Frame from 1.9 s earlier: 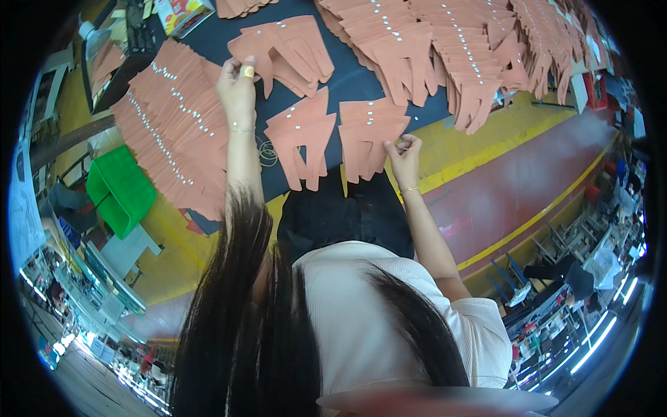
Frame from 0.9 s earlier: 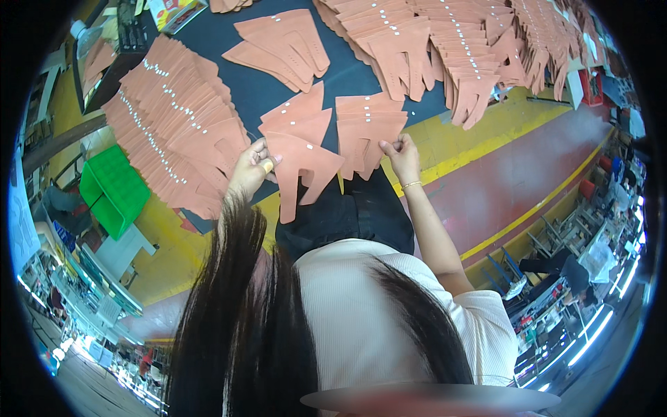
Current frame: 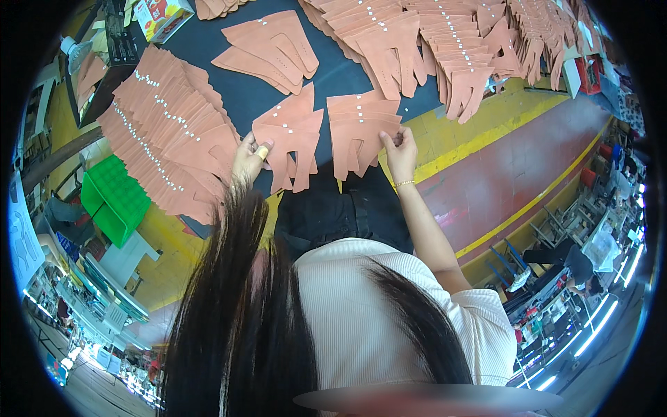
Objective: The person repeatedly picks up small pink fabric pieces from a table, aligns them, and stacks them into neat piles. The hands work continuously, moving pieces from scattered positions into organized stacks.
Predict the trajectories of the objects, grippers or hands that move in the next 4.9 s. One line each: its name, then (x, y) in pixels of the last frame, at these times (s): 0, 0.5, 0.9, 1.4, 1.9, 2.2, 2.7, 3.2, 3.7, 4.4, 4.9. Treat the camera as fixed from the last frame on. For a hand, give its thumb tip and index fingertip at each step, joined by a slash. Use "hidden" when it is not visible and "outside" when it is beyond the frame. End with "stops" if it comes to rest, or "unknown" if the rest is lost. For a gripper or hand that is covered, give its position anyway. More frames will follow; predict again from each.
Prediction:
pink forked fabric piece: (288, 142) (290, 128) hidden hidden hidden hidden hidden hidden hidden hidden hidden
pink slotted fabric piece: (362, 129) (348, 174) (281, 132) (286, 141) (410, 125) (396, 53) (396, 51) (393, 45) stops
pink slotted fabric piece: (362, 115) hidden hidden hidden (367, 201) (383, 186) (373, 179) (353, 196) (349, 155) (356, 131) (355, 136)
pink forked fabric piece: (269, 34) (269, 34) (269, 34) (269, 34) (269, 34) (269, 34) (269, 34) (267, 36) (269, 31) (220, 81) (284, 141)
left hand: (270, 139)/(270, 133) (256, 122)/(266, 127) (234, 120)/(266, 122) (261, 121)/(267, 124) (379, 128)/(376, 119) (369, 51)/(361, 45) (368, 52)/(351, 44) (241, 49)/(236, 53) (251, 37)/(246, 35) (204, 85)/(207, 86) (268, 142)/(273, 136)
right hand: (381, 133)/(390, 131) (367, 194)/(374, 178) (305, 129)/(312, 124) (314, 144)/(319, 131) (387, 217)/(385, 209) (403, 203)/(402, 195) (401, 197)/(397, 189) (385, 206)/(380, 199) (371, 151)/(383, 151) (374, 118)/(384, 103) (301, 104)/(303, 103)

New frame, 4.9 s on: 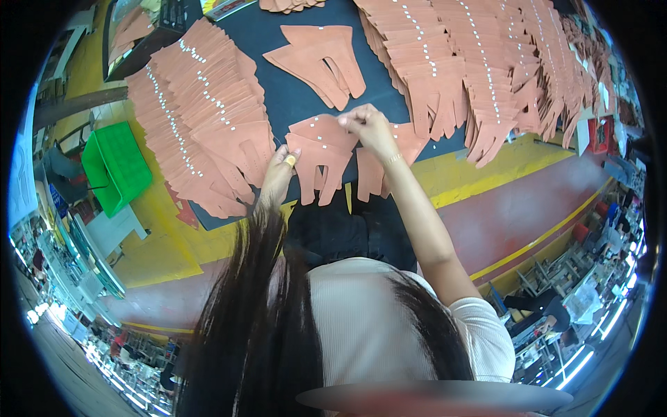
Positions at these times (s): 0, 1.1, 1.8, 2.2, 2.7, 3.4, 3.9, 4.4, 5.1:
pink forked fabric piece: (320, 152) (316, 133) (358, 133) (460, 110) (443, 94) (439, 87) (439, 87) (439, 87) hidden
pink slotted fabric piece: (320, 34) (320, 34) (320, 34) (320, 34) (320, 34) (311, 33) (326, 6) (383, 162) (436, 129)
pink forked fabric piece: (322, 145) (322, 145) (322, 145) (322, 145) (322, 145) (322, 145) (322, 145) (323, 152) (418, 155)
left hand: (298, 149)/(304, 144) (277, 120)/(294, 124) (334, 152)/(336, 140) (426, 104)/(420, 93) (412, 95)/(397, 87) (285, 66)/(275, 62) (302, 72)/(284, 65) (308, 134)/(303, 129) (393, 125)/(380, 111)
right hand: (341, 120)/(342, 119) (354, 118)/(357, 118) (399, 131)/(406, 121) (497, 173)/(497, 171) (470, 161)/(470, 158) (342, 32)/(340, 24) (352, 10)/(349, 6) (415, 139)/(408, 123) (471, 132)/(477, 121)

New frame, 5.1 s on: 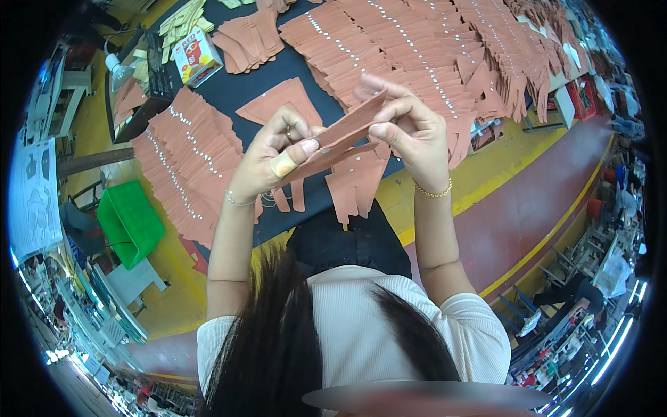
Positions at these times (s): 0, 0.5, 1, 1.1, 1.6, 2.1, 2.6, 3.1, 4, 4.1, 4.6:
pink slotted fabric piece: (339, 136) (389, 144) (392, 125) (387, 117) (387, 114) (369, 93) (387, 114) stops
pink forked fabric piece: (276, 99) (276, 99) (276, 99) (276, 99) (276, 99) (279, 103) (282, 95) (296, 186) stops
left hand: (308, 144)/(299, 137) (362, 162)/(361, 142) (375, 127)/(370, 121) (366, 117)/(362, 112) (364, 116)/(355, 109) (259, 117)/(254, 116) (270, 103)/(267, 102) (278, 177)/(278, 170) (272, 134)/(262, 133) (272, 133)/(262, 133) (312, 146)/(310, 138)
right hand: (368, 128)/(372, 117) (430, 129)/(439, 122) (413, 108)/(416, 102) (403, 101)/(407, 96) (401, 98)/(406, 92) (358, 100)/(359, 88) (384, 129)/(385, 123) (382, 185)/(391, 184) (371, 189)/(383, 185) (370, 191)/(381, 188) (369, 201)/(377, 189)

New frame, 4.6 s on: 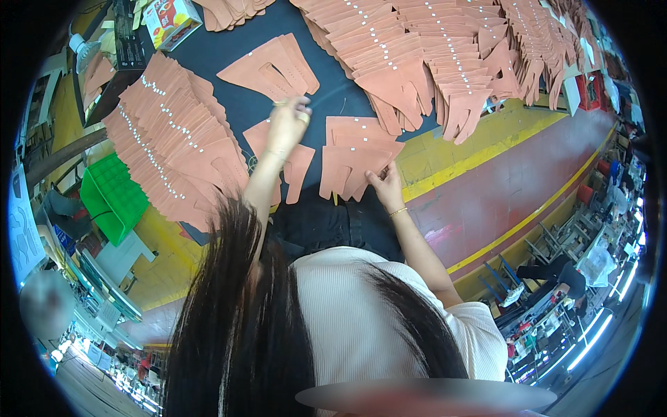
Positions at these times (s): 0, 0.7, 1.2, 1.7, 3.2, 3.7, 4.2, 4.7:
pink slotted fabric piece: (353, 161) (333, 146) (338, 153) (338, 153) hidden hidden hidden hidden
pink forked fabric piece: (263, 62) (263, 62) (305, 90) (271, 67) (396, 88) (399, 86) stops
left hand: (305, 111)/(303, 101) (291, 133)/(281, 131) (255, 90)/(253, 87) (233, 79)/(237, 80) (377, 93)/(367, 91) (375, 90)/(360, 84) (230, 84)/(235, 82) (247, 71)/(248, 71)
right hand: (366, 171)/(376, 159) (350, 154)/(363, 142) (315, 97)/(312, 87) (280, 64)/(287, 56) (411, 87)/(418, 84) (412, 82)/(427, 75) (380, 138)/(385, 126) (369, 141)/(374, 137)

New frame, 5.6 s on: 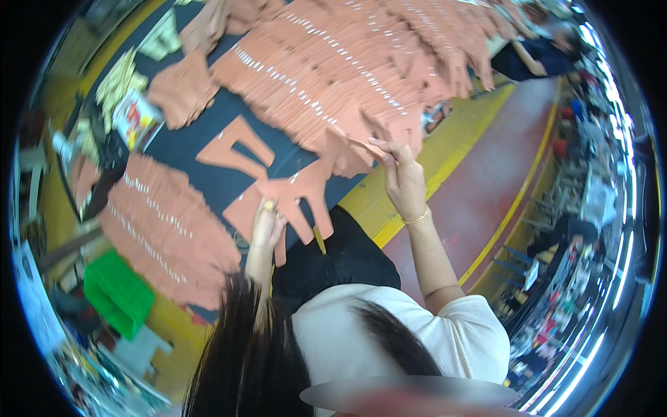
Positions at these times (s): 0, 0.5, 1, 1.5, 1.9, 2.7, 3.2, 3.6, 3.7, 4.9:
pink forked fabric piece: (250, 224) (250, 224) (250, 224) (250, 224) (250, 224) (250, 224) (250, 224) (250, 224) (259, 221) (264, 223)
pink forked fabric piece: (297, 190) (286, 187) (270, 197) (273, 200) hidden hidden hidden hidden hidden hidden
pink slotted fabric piece: (351, 153) (352, 155) (287, 185) (289, 187) (309, 203) (348, 137) (344, 135) stops
pink slotted fabric piece: (305, 186) (305, 186) (305, 186) (305, 186) (354, 134) (443, 141) (425, 154) (331, 213) (308, 200) (307, 189)
left hand: (272, 194)/(275, 184) (260, 188)/(267, 180) (247, 177)/(270, 174) (271, 188)/(271, 181) (291, 216)/(290, 202) (334, 148)/(323, 140) (332, 142)/(318, 138) (254, 206)/(245, 205) (245, 220)/(237, 216) (250, 222)/(246, 230)
right hand: (389, 151)/(388, 145) (372, 154)/(372, 143) (305, 173)/(304, 172) (310, 178)/(315, 173) (371, 139)/(382, 137) (462, 151)/(466, 152) (438, 160)/(441, 156) (352, 201)/(348, 195) (329, 191)/(328, 189) (324, 186)/(326, 183)

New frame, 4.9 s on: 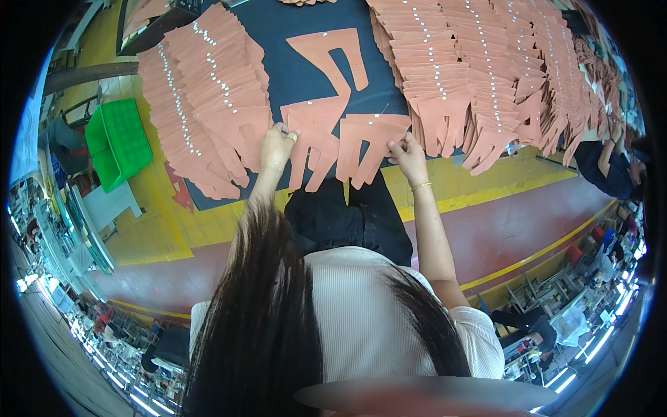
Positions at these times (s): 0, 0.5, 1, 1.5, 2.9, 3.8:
pink slotted fabric piece: (372, 134) (374, 140) (373, 142) (374, 140) (393, 107) (437, 129)
pink forked fabric piece: (327, 44) (327, 44) (327, 44) (327, 44) (391, 71) hidden
left hand: (296, 132)/(287, 138) (297, 131)/(290, 136) (295, 133)/(288, 139) (305, 98)/(293, 89) (344, 60)/(377, 65) (424, 118)/(416, 113)
right hand: (390, 142)/(392, 140) (394, 150)/(395, 142) (397, 150)/(394, 146) (393, 144)/(407, 136) (428, 113)/(428, 105) (454, 126)/(457, 126)

